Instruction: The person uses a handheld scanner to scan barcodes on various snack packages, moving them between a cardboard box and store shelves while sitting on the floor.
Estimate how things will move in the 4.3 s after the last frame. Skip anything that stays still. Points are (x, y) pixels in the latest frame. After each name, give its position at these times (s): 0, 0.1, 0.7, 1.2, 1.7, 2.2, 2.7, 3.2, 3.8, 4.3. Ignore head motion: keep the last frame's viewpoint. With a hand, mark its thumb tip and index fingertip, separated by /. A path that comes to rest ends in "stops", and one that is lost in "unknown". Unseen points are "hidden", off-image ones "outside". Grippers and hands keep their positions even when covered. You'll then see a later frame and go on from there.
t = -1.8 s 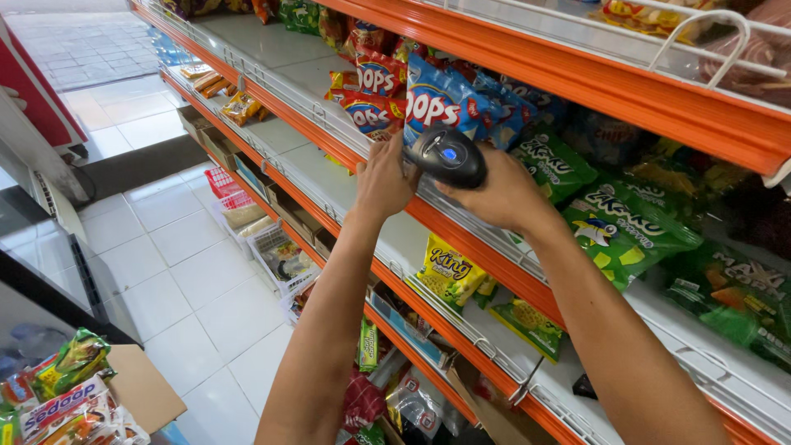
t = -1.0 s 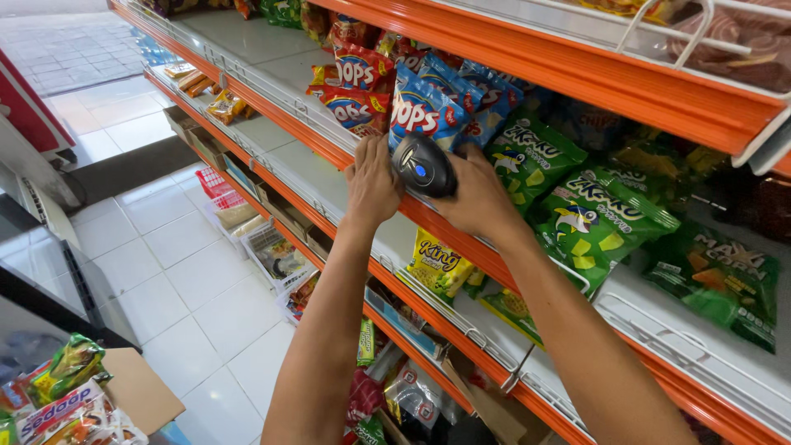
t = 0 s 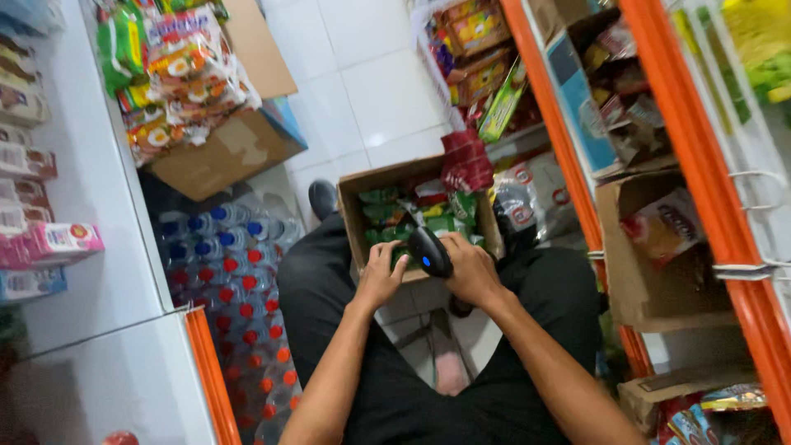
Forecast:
black handheld barcode scanner: (429, 252) (427, 261) (435, 271) (452, 242) (458, 220) (480, 207) (460, 218) (465, 216) (466, 210) (470, 204)
green Zakzaku snack bag: (447, 226) (447, 226) (447, 226) (429, 229) (411, 234) (419, 209) (409, 209) (407, 205) (403, 202) (380, 209)
left hand: (404, 255)/(397, 236) (409, 271)/(397, 254) (417, 267)/(414, 260) (432, 257)/(427, 257) (389, 234)/(397, 247) (424, 233)/(399, 198) (430, 239)/(418, 212) (413, 223)/(405, 216) (427, 246)/(409, 206) (416, 242)/(383, 198)
right hand: (437, 267)/(437, 245) (446, 276)/(433, 256) (449, 284)/(449, 274) (446, 255)/(456, 246) (435, 245)/(446, 224) (456, 223)/(463, 213) (444, 230)/(442, 226) (440, 234)/(450, 224) (447, 222)/(460, 208) (441, 228)/(454, 214)

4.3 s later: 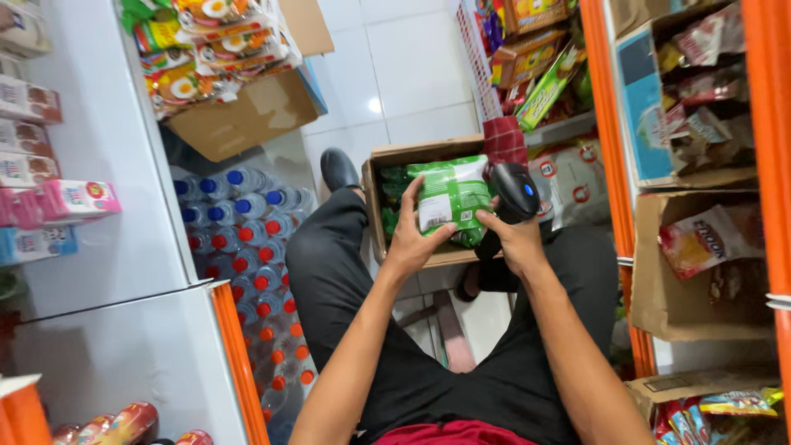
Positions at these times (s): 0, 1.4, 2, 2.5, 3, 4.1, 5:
black handheld barcode scanner: (514, 193) (598, 308) (695, 251) (697, 278) (722, 311) hidden outside
green Zakzaku snack bag: (452, 198) (599, 224) (618, 262) (651, 231) (692, 231) hidden hidden
left hand: (455, 227)/(425, 176) (551, 274)/(570, 229) (569, 324)/(592, 290) (576, 312)/(580, 253) (610, 242)/(610, 213) unknown
right hand: (479, 214)/(494, 200) (563, 337)/(558, 334) (663, 269)/(658, 240) (638, 278)/(667, 264) (666, 322)/(720, 284) unknown

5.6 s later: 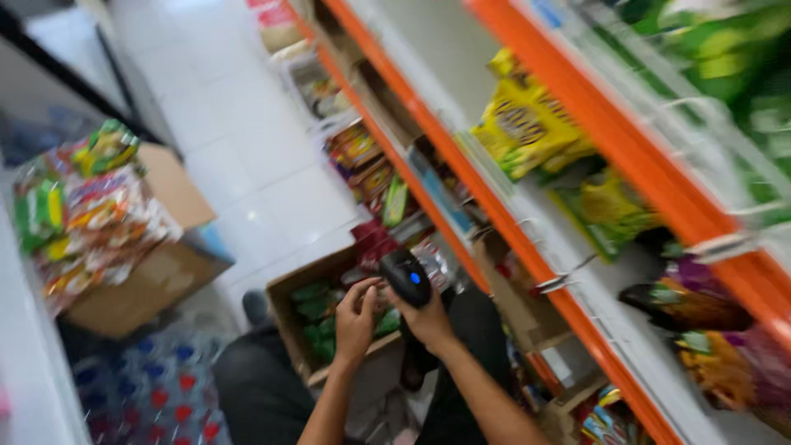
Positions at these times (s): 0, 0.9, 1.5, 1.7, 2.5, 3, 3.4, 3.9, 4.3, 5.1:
black handheld barcode scanner: (405, 278) (418, 299) (425, 296) (416, 295) (406, 311) (392, 328) (407, 326) (427, 324) (430, 325) (381, 358)
green Zakzaku snack bag: hidden (402, 319) (385, 319) (375, 307) (362, 338) (356, 343) (358, 337) (371, 335) (377, 333) (345, 328)
left hand: (372, 291)/(379, 283) (392, 331)/(390, 329) (375, 311)/(372, 315) (351, 298)/(352, 305) (343, 334)/(342, 330) (376, 367)/(346, 336) (352, 344)/(359, 338) (374, 360)/(327, 329) (381, 365)/(360, 332) (354, 348)/(334, 329)
right hand: (389, 291)/(393, 283) (406, 306)/(405, 306) (412, 302)/(413, 304) (402, 305)/(406, 302) (389, 333)/(394, 325) (379, 346)/(377, 338) (391, 344)/(396, 335) (404, 338)/(412, 333) (407, 335)/(414, 332) (370, 377)/(372, 367)

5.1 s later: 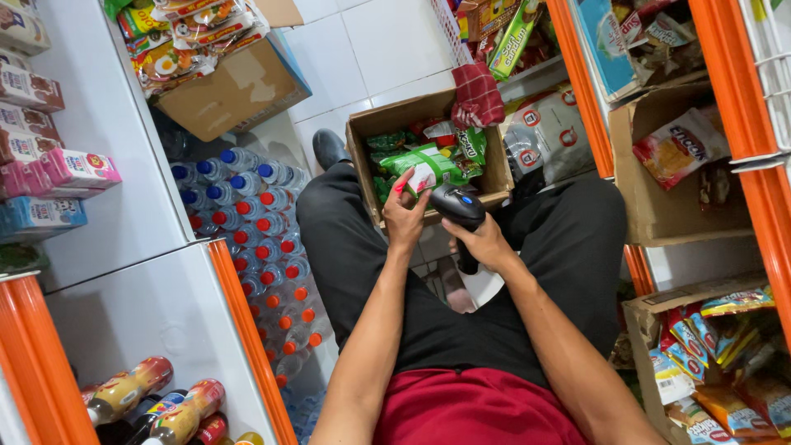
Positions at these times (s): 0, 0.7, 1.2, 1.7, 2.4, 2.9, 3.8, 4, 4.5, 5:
black handheld barcode scanner: (459, 208) (526, 181) (544, 180) outside hidden hidden (508, 155) (468, 182) (463, 198) (471, 198)
green Zakzaku snack bag: (423, 169) (464, 178) (499, 142) outside hidden hidden hidden hidden hidden hidden
left hand: (429, 192)/(410, 168) (452, 210)/(441, 179) (514, 183)/(498, 141) outside unknown
right hand: (445, 224)/(446, 215) (504, 188)/(507, 179) (513, 189)/(525, 170) outside unknown

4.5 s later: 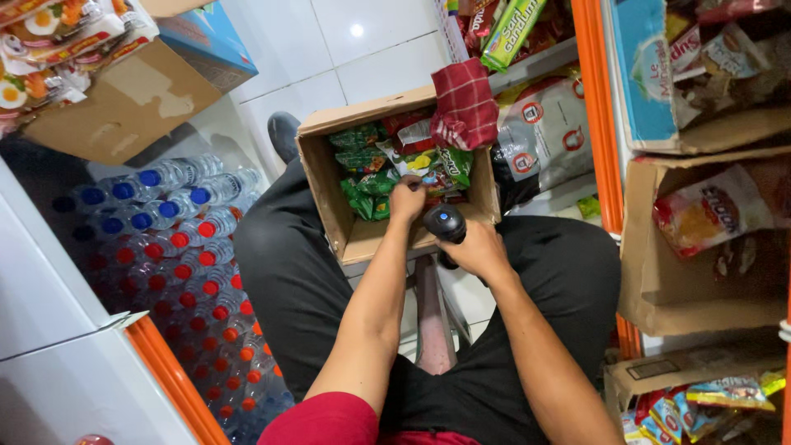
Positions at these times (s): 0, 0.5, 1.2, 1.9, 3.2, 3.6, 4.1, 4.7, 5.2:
black handheld barcode scanner: (445, 224) (455, 222) (586, 271) outside outside outside outside hidden hidden
white and green Japota chips bag: (414, 162) (407, 173) (515, 350) outside hidden hidden hidden hidden hidden
left hand: (424, 184)/(419, 179) (412, 190)/(409, 181) (439, 302)/(453, 288) outside/(589, 433) outside outside outside unknown
right hand: (438, 242)/(450, 230) (446, 239)/(460, 228) (541, 283)/(550, 267) outside outside outside outside unknown

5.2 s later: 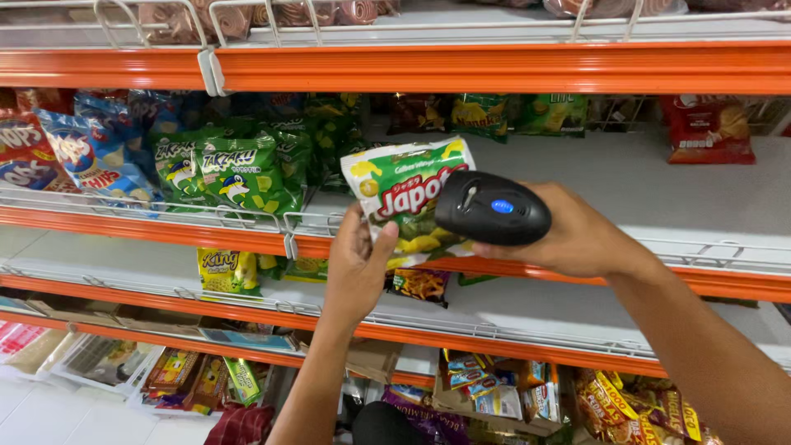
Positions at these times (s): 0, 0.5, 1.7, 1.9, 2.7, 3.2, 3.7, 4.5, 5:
black handheld barcode scanner: (492, 209) (529, 136) (428, 181) (428, 177) outside outside outside outside outside
white and green Japota chips bag: (412, 201) (460, 165) (380, 167) (379, 169) hidden hidden hidden hidden hidden
left hand: (393, 225)/(388, 203) (398, 223)/(390, 217) (382, 212)/(362, 209) (382, 212)/(363, 210) outside outside outside outside outside
right hand: (480, 258)/(468, 218) (512, 150)/(499, 154) (422, 201)/(419, 182) (418, 205)/(417, 184) outside outside outside outside outside

